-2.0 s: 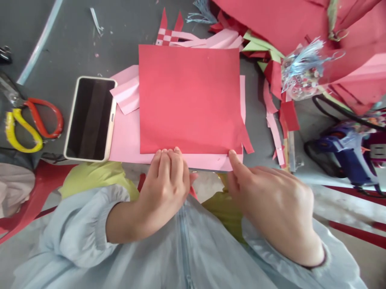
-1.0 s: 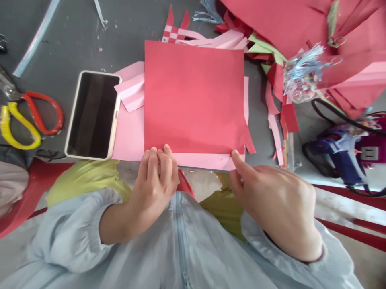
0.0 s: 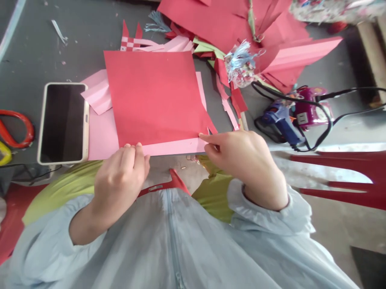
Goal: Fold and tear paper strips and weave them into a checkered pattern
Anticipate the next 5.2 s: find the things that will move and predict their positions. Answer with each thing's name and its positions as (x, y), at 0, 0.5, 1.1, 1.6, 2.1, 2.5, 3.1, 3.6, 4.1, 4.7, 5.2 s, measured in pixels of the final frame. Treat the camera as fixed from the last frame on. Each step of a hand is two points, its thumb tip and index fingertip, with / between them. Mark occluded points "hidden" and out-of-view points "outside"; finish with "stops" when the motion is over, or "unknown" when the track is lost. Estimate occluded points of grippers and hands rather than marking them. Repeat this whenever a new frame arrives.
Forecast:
red paper sheet: (156, 96) (158, 99) (159, 94) (160, 102) stops
left hand: (146, 160)/(142, 149) (155, 164)/(144, 149) (138, 147)/(142, 137) (154, 170)/(151, 149) (156, 174)/(153, 155) (156, 173)/(152, 155) (163, 173)/(168, 153) (164, 170)/(168, 150) (164, 173)/(166, 157) stops
right hand: (213, 143)/(204, 142) (208, 141)/(203, 143) (207, 131)/(197, 127) (194, 138)/(190, 137) (193, 143)/(188, 121) (193, 146)/(189, 120) (186, 135)/(184, 137) (189, 150)/(187, 144) (191, 147)/(186, 127) stops

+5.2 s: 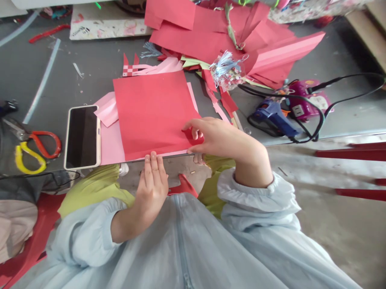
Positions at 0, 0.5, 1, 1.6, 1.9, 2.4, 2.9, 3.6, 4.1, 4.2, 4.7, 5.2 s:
left hand: (166, 174)/(165, 156) (166, 174)/(165, 156) (169, 176)/(164, 154) (167, 168)/(159, 145) (159, 166)/(144, 149) (154, 166)/(138, 152) (155, 166)/(140, 151) (155, 166)/(139, 149) (150, 163)/(145, 147) (150, 161)/(147, 140) (155, 165)/(151, 143) (134, 148)/(133, 125)
right hand: (190, 148)/(183, 132) (190, 148)/(183, 132) (188, 147)/(184, 133) (186, 138)/(185, 132) (188, 138)/(185, 133) (196, 137)/(193, 132) (215, 120)/(206, 122) (189, 135)/(191, 139) (183, 137)/(186, 141) (180, 139)/(184, 143) (178, 141)/(184, 143) (188, 124)/(193, 129)

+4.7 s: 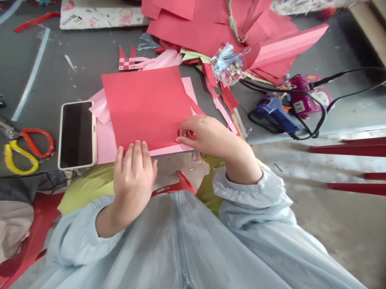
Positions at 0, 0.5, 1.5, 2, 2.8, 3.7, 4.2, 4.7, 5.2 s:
red paper sheet: (148, 109) (153, 102) (174, 117) (161, 128) (164, 133) (161, 136) (160, 137) (161, 138) (164, 139)
left hand: (154, 163)/(149, 141) (132, 146)/(130, 123) (73, 66)/(76, 77) (90, 95)/(98, 115) (104, 120)/(99, 98) (106, 119)/(98, 101) (105, 120)/(95, 95) (107, 120)/(98, 98) (114, 122)/(109, 109)
right hand: (178, 138)/(183, 141) (188, 121)/(193, 126) (256, 48)/(268, 13) (213, 74)/(219, 47) (208, 82)/(219, 53) (202, 90)/(209, 66) (202, 94)/(203, 77) (195, 100)/(191, 90) (200, 96)/(201, 92)

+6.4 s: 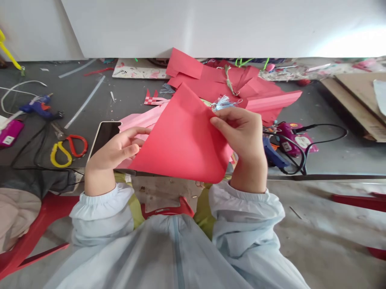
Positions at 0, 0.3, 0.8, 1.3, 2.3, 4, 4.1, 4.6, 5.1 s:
red paper sheet: (184, 140) (191, 148) (172, 158) (167, 159) (165, 159) (170, 170) (180, 181) (201, 193) (171, 160)
left hand: (142, 148)/(153, 135) (114, 169)/(154, 143) (154, 139)/(145, 150) (154, 132)/(151, 140) (142, 129)/(136, 138) (152, 147)/(149, 151) (158, 157)/(169, 162) (181, 178)/(195, 183) (148, 126)/(141, 138)
right hand: (211, 119)/(210, 122) (214, 126)/(215, 125) (182, 137)/(178, 139) (184, 134)/(167, 137) (187, 132)/(176, 132) (214, 108)/(207, 83) (222, 108)/(208, 80) (239, 106)/(204, 85) (203, 113)/(202, 82)

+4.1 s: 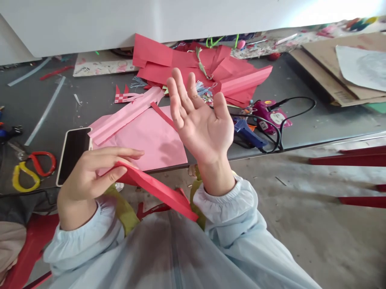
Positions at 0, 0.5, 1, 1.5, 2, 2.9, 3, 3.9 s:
red paper sheet: (156, 189) (179, 198) (146, 166) (139, 155) (137, 155) (145, 175) (154, 179) (181, 197)
left hand: (128, 168)/(141, 171) (157, 185)/(172, 188) (110, 135)/(107, 148) (103, 129)/(100, 132) (91, 133)/(87, 150) (121, 157)/(129, 157) (134, 165)/(145, 167) (164, 191)/(173, 191)
right hand: (181, 103)/(164, 73) (203, 97)/(165, 77) (166, 111)/(159, 76) (225, 85)/(186, 50) (220, 84)/(175, 78) (225, 90)/(201, 74) (220, 95)/(196, 73) (215, 101)/(177, 70)

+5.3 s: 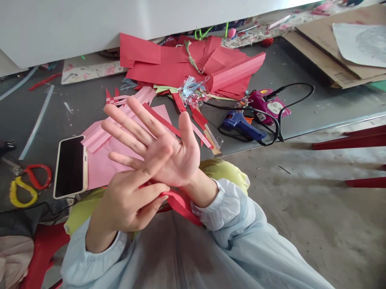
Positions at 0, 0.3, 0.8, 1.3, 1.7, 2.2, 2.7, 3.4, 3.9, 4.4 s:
red paper sheet: (180, 205) (180, 210) (178, 213) (178, 213) (178, 209) (147, 191) (151, 195) (157, 208) (158, 203) hidden
left hand: (160, 192)/(168, 192) (165, 201)/(172, 203) (164, 203)/(170, 203) (164, 202)/(169, 201) (160, 200)/(165, 200) (126, 178)/(134, 178) (115, 180)/(128, 178) (128, 191)/(139, 192) (131, 188)/(140, 191) unknown
right hand: (190, 109)/(126, 101) (188, 112)/(120, 102) (153, 135)/(115, 110) (171, 115)/(145, 132) (191, 106)/(191, 143) (148, 143)/(120, 118) (142, 153)/(110, 137) (132, 175)/(113, 172) (134, 172)/(125, 173) (155, 153)/(150, 154)

